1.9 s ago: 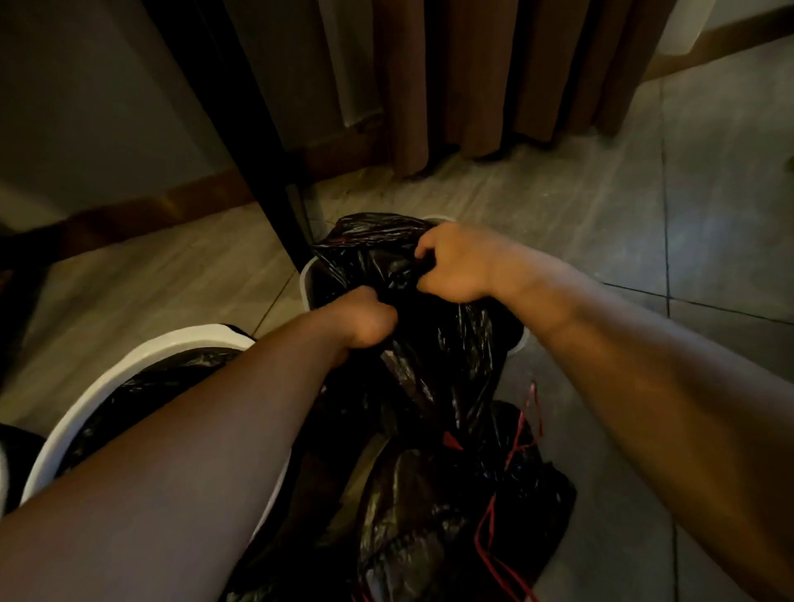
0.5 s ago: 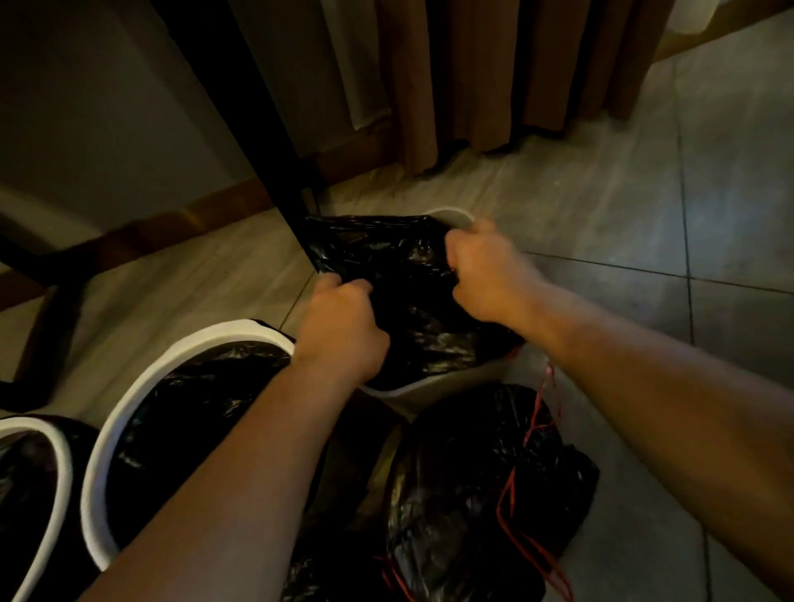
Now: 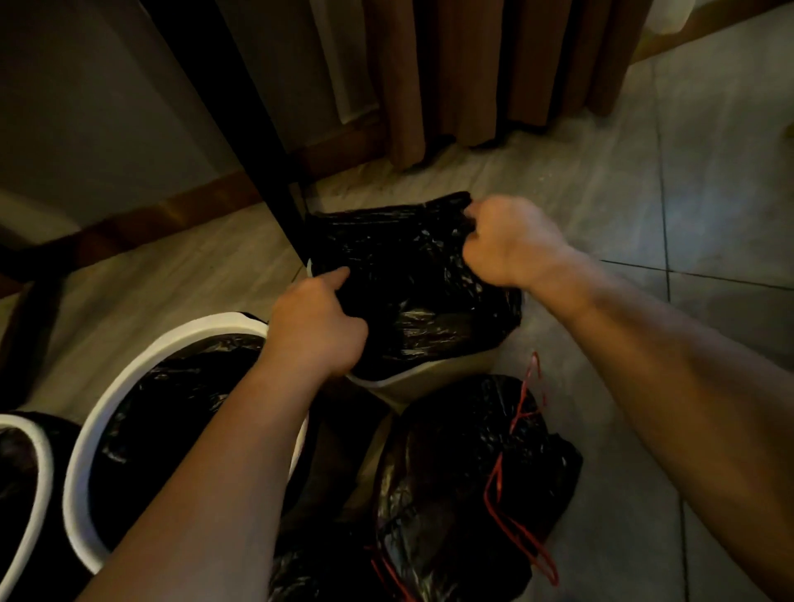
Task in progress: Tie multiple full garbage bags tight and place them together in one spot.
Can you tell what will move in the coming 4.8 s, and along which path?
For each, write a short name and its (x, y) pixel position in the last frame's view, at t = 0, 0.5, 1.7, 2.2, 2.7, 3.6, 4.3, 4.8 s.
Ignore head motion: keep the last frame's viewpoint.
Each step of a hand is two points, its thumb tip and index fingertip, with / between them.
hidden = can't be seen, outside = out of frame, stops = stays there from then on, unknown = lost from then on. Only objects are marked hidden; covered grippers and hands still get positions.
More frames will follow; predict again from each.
square grey trash bin: (416, 313) (416, 313) (416, 313) (437, 310) (462, 308) (470, 304) (472, 314) (476, 317)
black bin liner: (416, 288) (418, 290) (424, 297) (439, 304) (464, 302) (470, 300) (473, 310) (478, 312)
left hand: (342, 321)/(348, 276) (351, 362)/(320, 314) (360, 365)/(326, 309) (345, 281)/(341, 281) (347, 285)/(348, 282) (375, 244)/(373, 249) (374, 257)/(385, 260) (378, 273)/(382, 275)
right hand: (474, 240)/(471, 221) (517, 263)/(528, 231) (539, 254)/(526, 245) (517, 242)/(506, 235) (530, 230)/(516, 223) (519, 202)/(511, 207) (511, 214)/(501, 219) (520, 227)/(509, 230)

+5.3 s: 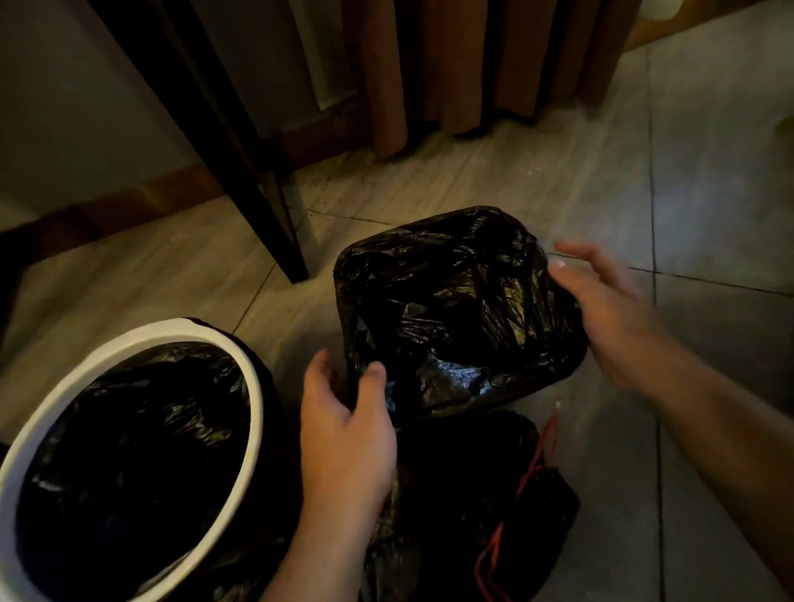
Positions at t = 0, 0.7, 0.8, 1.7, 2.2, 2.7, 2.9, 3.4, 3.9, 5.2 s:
black bin liner: (457, 313) (443, 304) (440, 306) (454, 292) (457, 301) stops
black garbage bag with red drawstring: (471, 511) (471, 511) (471, 511) (471, 511) (471, 511) (464, 514) (462, 518) (427, 524) (362, 560) (402, 534)
left hand: (373, 355)/(334, 338) (390, 396)/(364, 352) (392, 396)/(362, 350) (425, 401)/(403, 358) (495, 572)/(450, 533) (464, 523)/(471, 536) (432, 506)/(429, 534) outside/(511, 591) outside outside
right hand: (556, 261)/(550, 245) (410, 361)/(416, 326) unknown

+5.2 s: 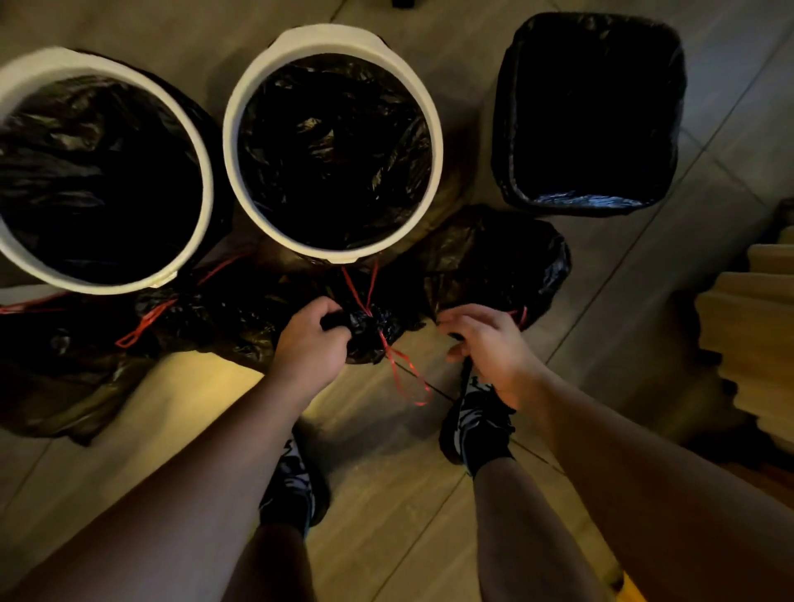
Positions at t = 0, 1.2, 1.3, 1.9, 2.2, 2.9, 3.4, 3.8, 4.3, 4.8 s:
black garbage bag with red drawstring: (490, 267) (497, 267) (499, 264) (519, 269) (477, 279) (394, 329) (392, 290) (378, 273) (315, 311) (307, 331)
black garbage bag with red drawstring: (354, 320) (352, 312) (354, 310) (361, 311) (324, 333) (283, 361) (317, 351) (307, 350) (266, 371) (245, 383)
black garbage bag with red drawstring: (223, 318) (223, 318) (223, 318) (223, 318) (223, 318) (223, 318) (224, 325) (207, 328) (182, 339) (174, 348)
left hand: (342, 332)/(350, 324) (418, 311)/(420, 310) (454, 323)/(456, 331) (472, 313)/(475, 315) (439, 357)/(439, 326) (149, 378)/(157, 369) (147, 331)/(160, 322) (130, 345)/(129, 353) (117, 395)/(123, 407) (96, 438)/(100, 438)
right hand: (445, 316)/(438, 320) (491, 339)/(493, 343) (486, 346)/(486, 343) (503, 317)/(492, 312) (450, 335)/(440, 324) (309, 327)/(282, 312) (239, 285)/(241, 246) (225, 295)/(237, 303) (260, 338)/(267, 354) (233, 363)/(256, 393)

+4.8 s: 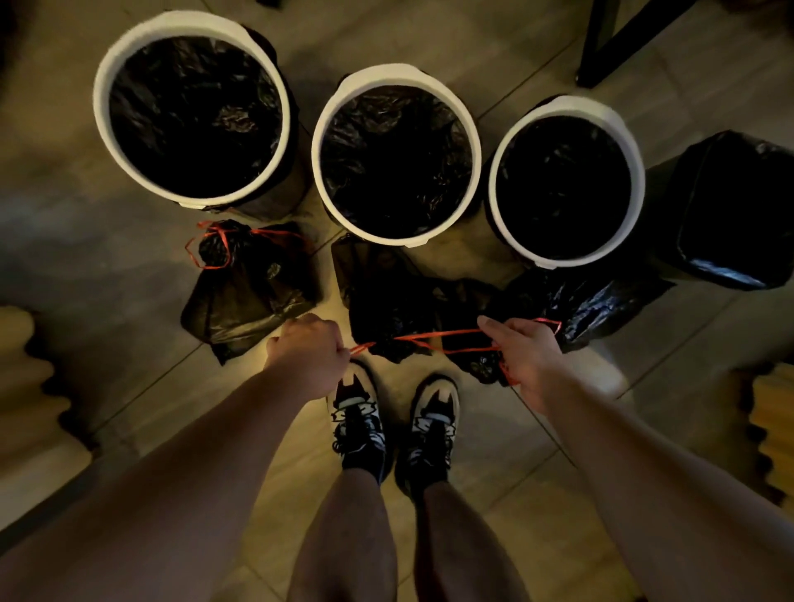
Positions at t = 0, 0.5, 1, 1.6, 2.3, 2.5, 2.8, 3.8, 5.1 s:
black garbage bag with red drawstring: (583, 304) (624, 305) (637, 307) (565, 303) (466, 288) (455, 283) (472, 294) (494, 303) (514, 313)
black garbage bag with red drawstring: (471, 335) (498, 334) (523, 311) (462, 305) (403, 297) (391, 299) (393, 305) (405, 337) (422, 345)
black garbage bag with red drawstring: (382, 298) (400, 301) (414, 284) (381, 276) (364, 289) (360, 289) (362, 280) (365, 281) (372, 287)
black garbage bag with red drawstring: (248, 289) (248, 289) (248, 289) (248, 289) (251, 288) (249, 287) (254, 279) (268, 288) (247, 300)
left hand: (349, 346)/(341, 348) (370, 345)/(359, 344) (456, 318)/(479, 302) (409, 327)/(406, 283) (227, 246)/(217, 240) (227, 249)/(223, 247) (231, 277)/(240, 276) (204, 299)/(214, 304) (320, 328)/(326, 322)
right hand: (481, 316)/(494, 343) (529, 303)/(537, 323) (521, 323)/(502, 336) (441, 320)/(428, 323) (415, 331)/(443, 313) (389, 311)/(379, 282) (334, 311)/(319, 312) (313, 330)/(309, 338) (346, 347)/(326, 356)

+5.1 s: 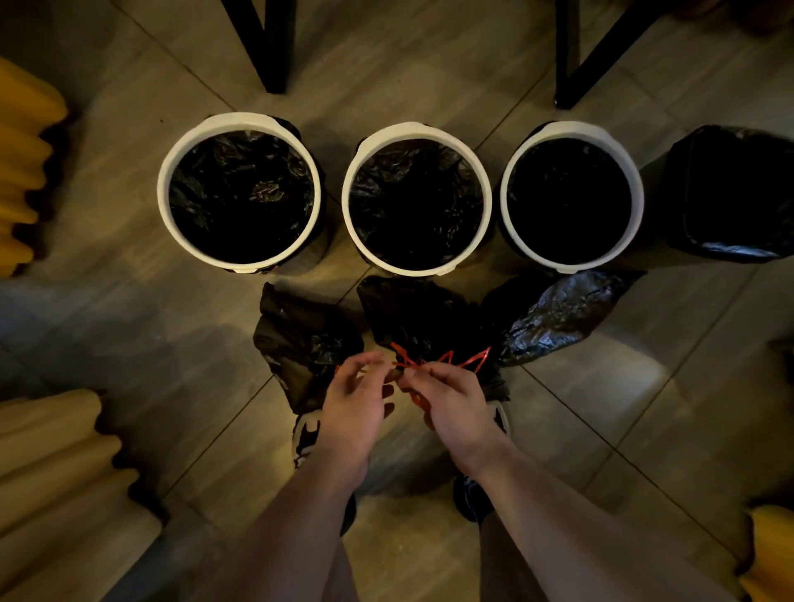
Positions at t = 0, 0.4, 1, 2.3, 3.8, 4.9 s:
black garbage bag with red drawstring: (556, 315) (554, 321) (579, 347) hidden hidden hidden
black garbage bag with red drawstring: (478, 357) (467, 357) (472, 454) hidden hidden hidden
black garbage bag with red drawstring: (412, 317) (407, 320) (398, 381) hidden hidden hidden
black garbage bag with red drawstring: (306, 345) (324, 344) (228, 392) hidden hidden hidden
left hand: (385, 356)/(386, 352) (395, 379)/(396, 371) (235, 406)/(255, 412) unknown
right hand: (410, 370)/(394, 381) (415, 393)/(411, 420) (518, 410)/(512, 417) unknown

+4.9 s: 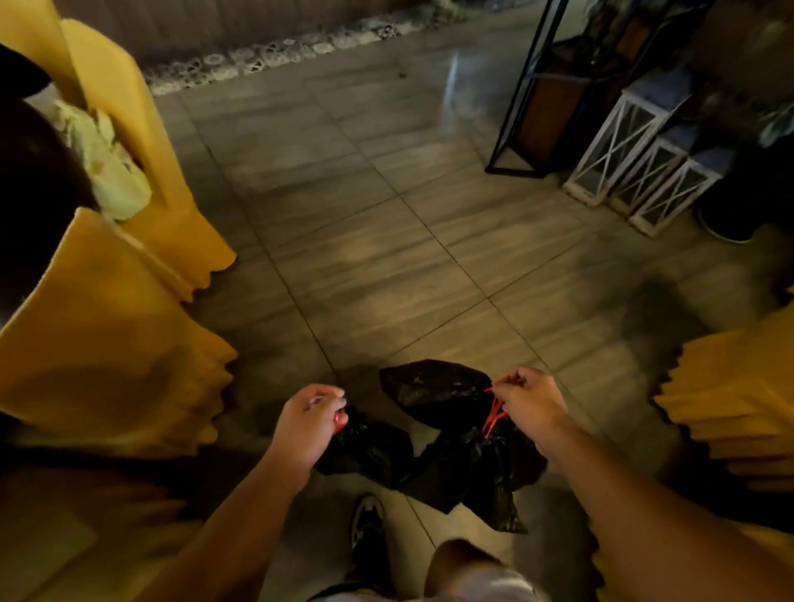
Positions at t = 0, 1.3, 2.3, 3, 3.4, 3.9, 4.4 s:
black garbage bag with red drawstring: (437, 391) (405, 126) (356, 23) outside outside outside outside
black garbage bag with red drawstring: (502, 474) (452, 150) (394, 36) outside outside outside outside
black garbage bag with red drawstring: (437, 472) (417, 159) (369, 42) outside outside outside outside
black garbage bag with red drawstring: (367, 449) (378, 151) (342, 40) outside outside outside outside
left hand: (338, 400)/(344, 397) (355, 125)/(358, 123) (321, 28)/(321, 26) outside outside outside outside
right hand: (494, 386)/(490, 381) (439, 111)/(437, 112) (380, 17)/(381, 15) outside outside outside outside

